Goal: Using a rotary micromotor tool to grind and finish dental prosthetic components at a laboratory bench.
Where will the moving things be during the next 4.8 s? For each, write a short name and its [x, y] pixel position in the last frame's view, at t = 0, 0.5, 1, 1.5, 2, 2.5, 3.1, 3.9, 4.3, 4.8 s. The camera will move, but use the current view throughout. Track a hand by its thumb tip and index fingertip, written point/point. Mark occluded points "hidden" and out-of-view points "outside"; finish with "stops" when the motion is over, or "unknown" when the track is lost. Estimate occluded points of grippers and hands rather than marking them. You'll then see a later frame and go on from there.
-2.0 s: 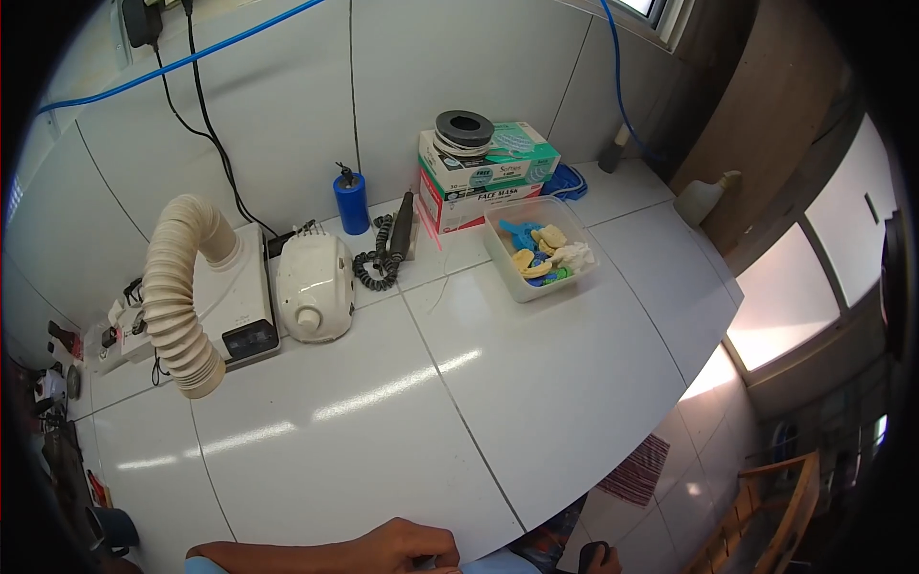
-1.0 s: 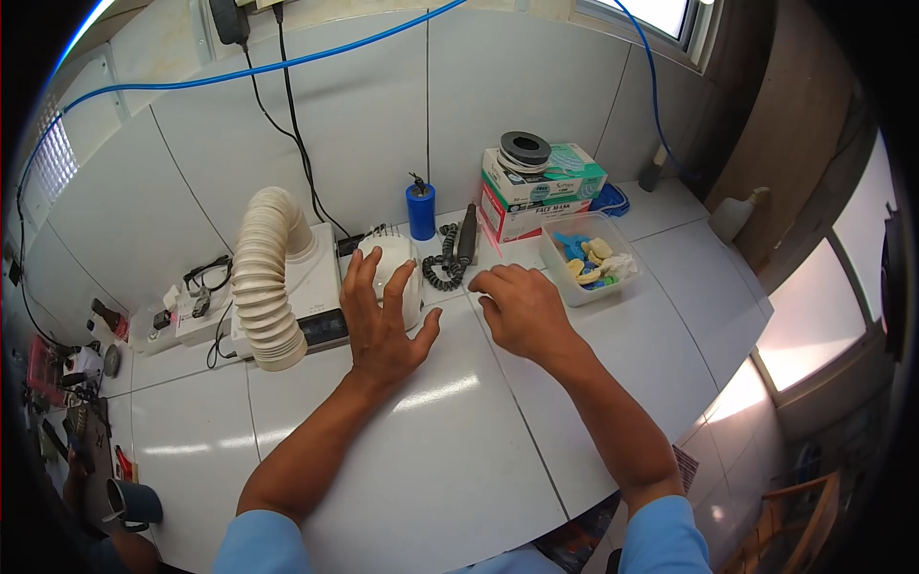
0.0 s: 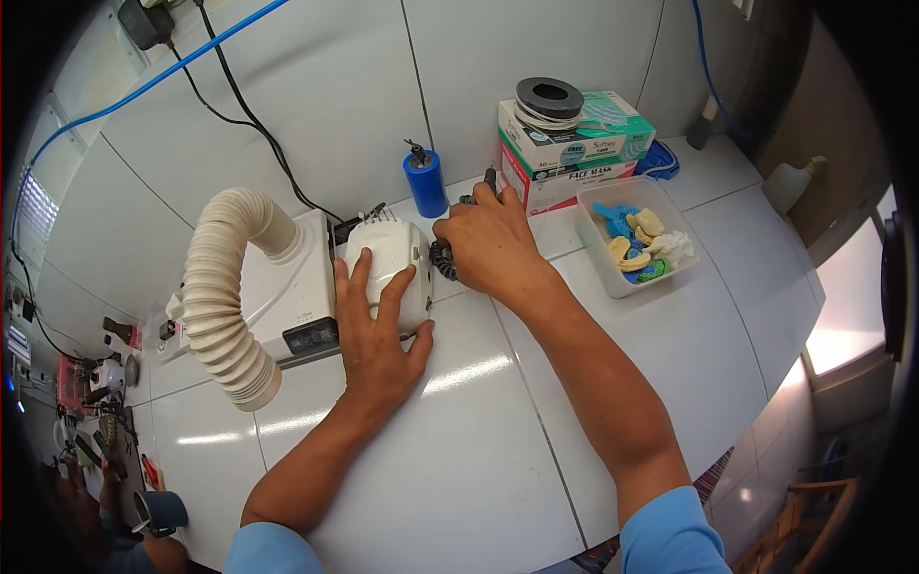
black coiled cord with plug: [442, 258] [434, 264] [429, 268] [430, 270] [458, 253] [457, 285] [462, 297] [465, 303] stops
right hand: [462, 246]/[454, 245] [449, 272]/[437, 259] [451, 270]/[447, 263] [448, 273]/[447, 263] [476, 255]/[471, 254] [448, 263]/[432, 259] [442, 277]/[432, 262] [444, 277]/[441, 265] [440, 277]/[438, 264] [436, 276]/[432, 264]

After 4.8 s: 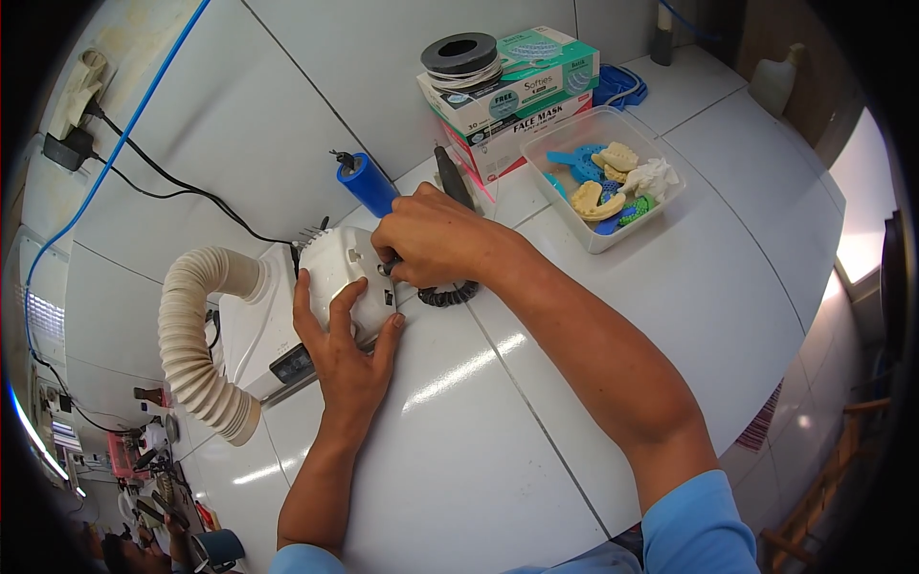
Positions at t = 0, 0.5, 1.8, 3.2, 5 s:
left hand: [390, 318]/[359, 284] [393, 318]/[362, 284] [401, 321]/[371, 284] [401, 321]/[373, 283] [424, 316]/[396, 268]
right hand: [406, 274]/[400, 263] [406, 270]/[405, 263] [420, 273]/[409, 259] [427, 270]/[417, 261] [386, 267]/[384, 242]

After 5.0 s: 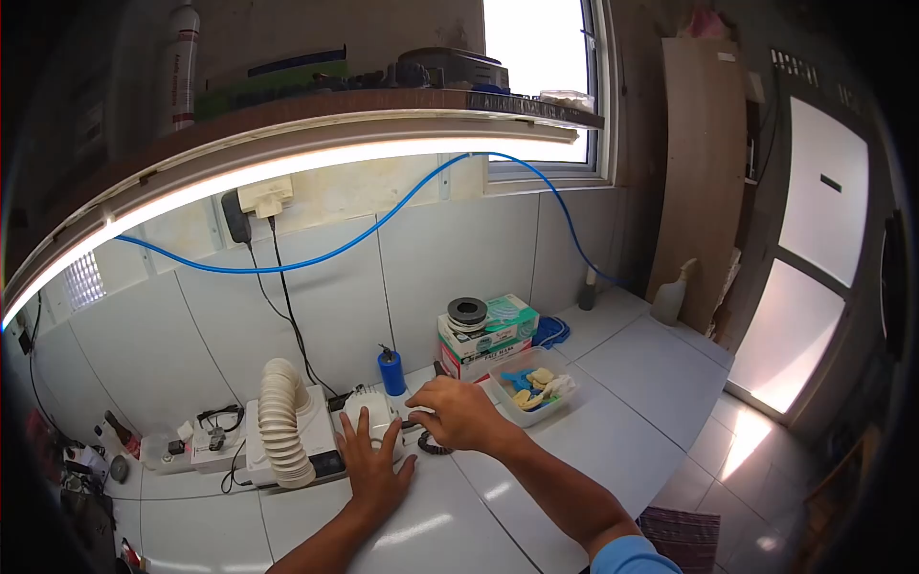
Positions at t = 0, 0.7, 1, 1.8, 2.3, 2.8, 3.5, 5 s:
small clear plastic case: [567, 100] [614, 125] [633, 136] [498, 448] [499, 450] [491, 454] [508, 449] [507, 448]
left hand: [409, 461]/[399, 425] [434, 477]/[447, 454] [438, 477]/[445, 455] [497, 466]/[492, 429] [497, 472]/[493, 433] [495, 470]/[489, 440] [492, 471]/[495, 440] [488, 470]/[515, 443]
right hand: [413, 414]/[412, 402] [543, 87]/[556, 82] [621, 151]/[614, 131] [498, 467]/[494, 430] [500, 468]/[496, 426] [492, 466]/[492, 430] [529, 442]/[519, 431] [524, 447]/[513, 437]

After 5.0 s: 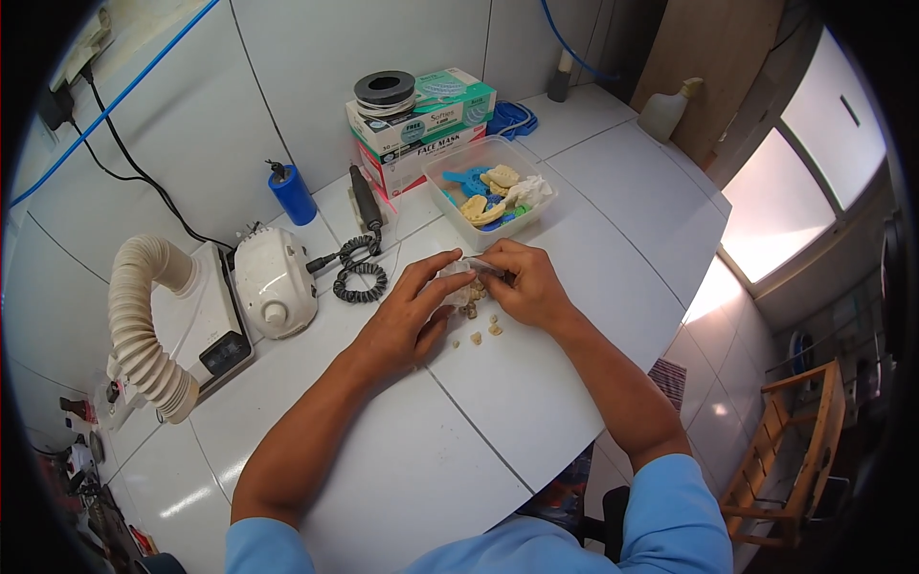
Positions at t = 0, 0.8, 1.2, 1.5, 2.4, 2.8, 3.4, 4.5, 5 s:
small clear plastic case: [465, 280] [451, 281] [448, 282] [453, 288] [538, 206] [573, 158] hidden hidden hidden
left hand: [441, 316]/[474, 277] [434, 312]/[460, 262] [440, 311]/[445, 250] [444, 308]/[441, 269] [416, 262]/[431, 255] [420, 257]/[434, 252] [433, 267]/[444, 260] [456, 291]/[453, 300] [447, 288]/[449, 295]
right hand: [487, 278]/[472, 263] [487, 267]/[470, 249] [472, 289]/[468, 259] [468, 305]/[461, 276] [549, 211]/[551, 192] [587, 176]/[592, 148] unknown

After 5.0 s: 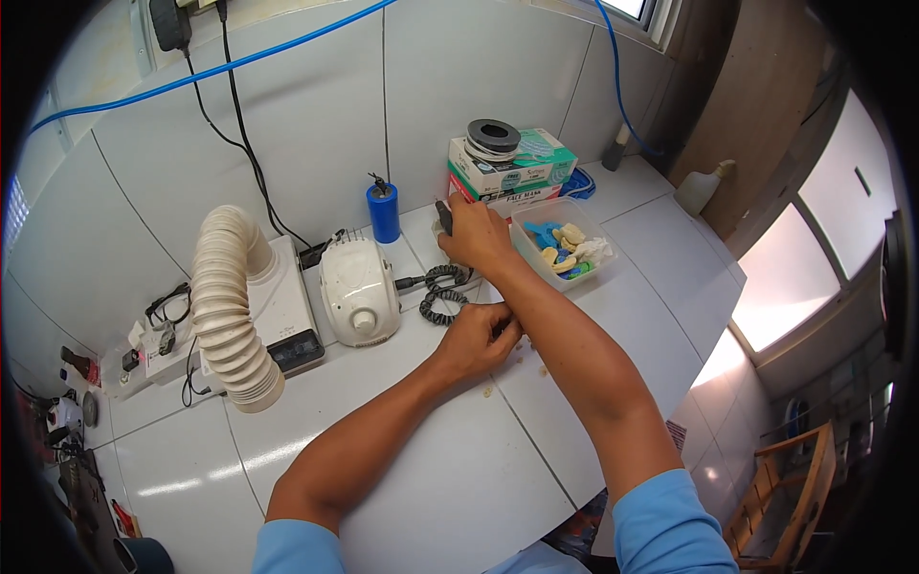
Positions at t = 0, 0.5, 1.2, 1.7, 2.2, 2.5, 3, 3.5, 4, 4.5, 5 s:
dark grey micromotor handpiece: [447, 221] [571, 222] [616, 266] [581, 269] [583, 269] [594, 267] [589, 264] [592, 271] [594, 269] [593, 269] [601, 274]
left hand: [516, 322]/[515, 329] [542, 370]/[537, 362] [379, 303]/[376, 235] [376, 305]/[375, 237] [378, 298]/[375, 236] [457, 373]/[451, 345] [502, 392]/[502, 374] [350, 336]/[339, 316] [353, 334]/[340, 320] [351, 333]/[337, 319] [479, 297]/[479, 286]
right hand: [443, 238]/[456, 210] [553, 222]/[571, 195] [585, 273]/[604, 245] [557, 279]/[568, 257] [559, 276]/[571, 250] [570, 272]/[585, 246] [567, 272]/[581, 247] [569, 275]/[581, 251] [572, 274]/[585, 251] [568, 275]/[582, 250] [575, 282]/[589, 252]

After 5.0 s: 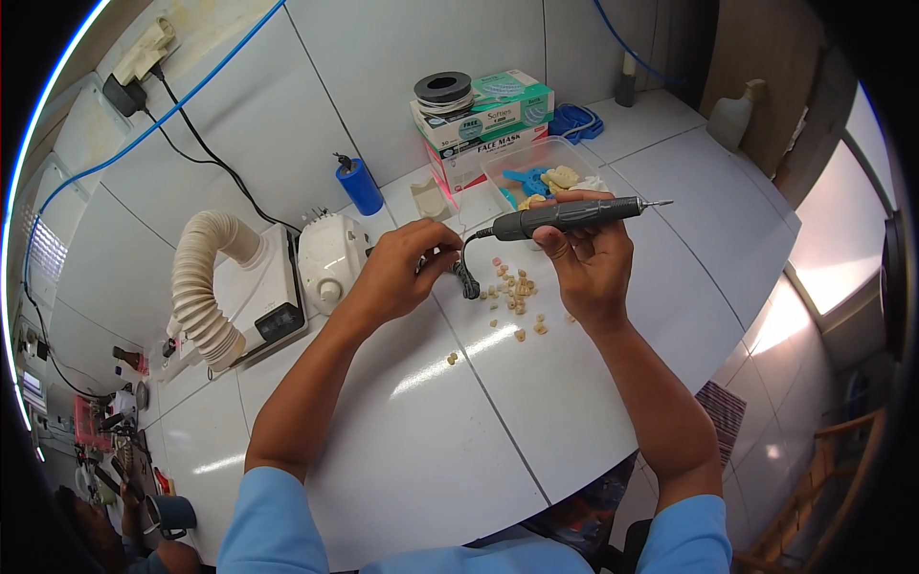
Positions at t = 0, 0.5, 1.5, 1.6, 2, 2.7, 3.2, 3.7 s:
dark grey micromotor handpiece: [567, 217] [574, 210] [591, 216] [585, 224] [467, 307] [495, 347] stops
small dental prosthetic piece: hidden [501, 272] [437, 238] [433, 283] [427, 319] [433, 336] [434, 339] [437, 343]
left hand: [452, 258]/[451, 247] [496, 277]/[499, 264] [431, 236]/[442, 236] [424, 280]/[435, 278] [418, 317]/[426, 308] [427, 343]/[428, 334] [429, 346]/[433, 336] [430, 348]/[434, 339]
right hand: [534, 229]/[559, 193] [541, 222]/[566, 186] [577, 214]/[573, 199] [583, 211]/[557, 207] [457, 287]/[452, 296] [487, 355]/[518, 354] stops

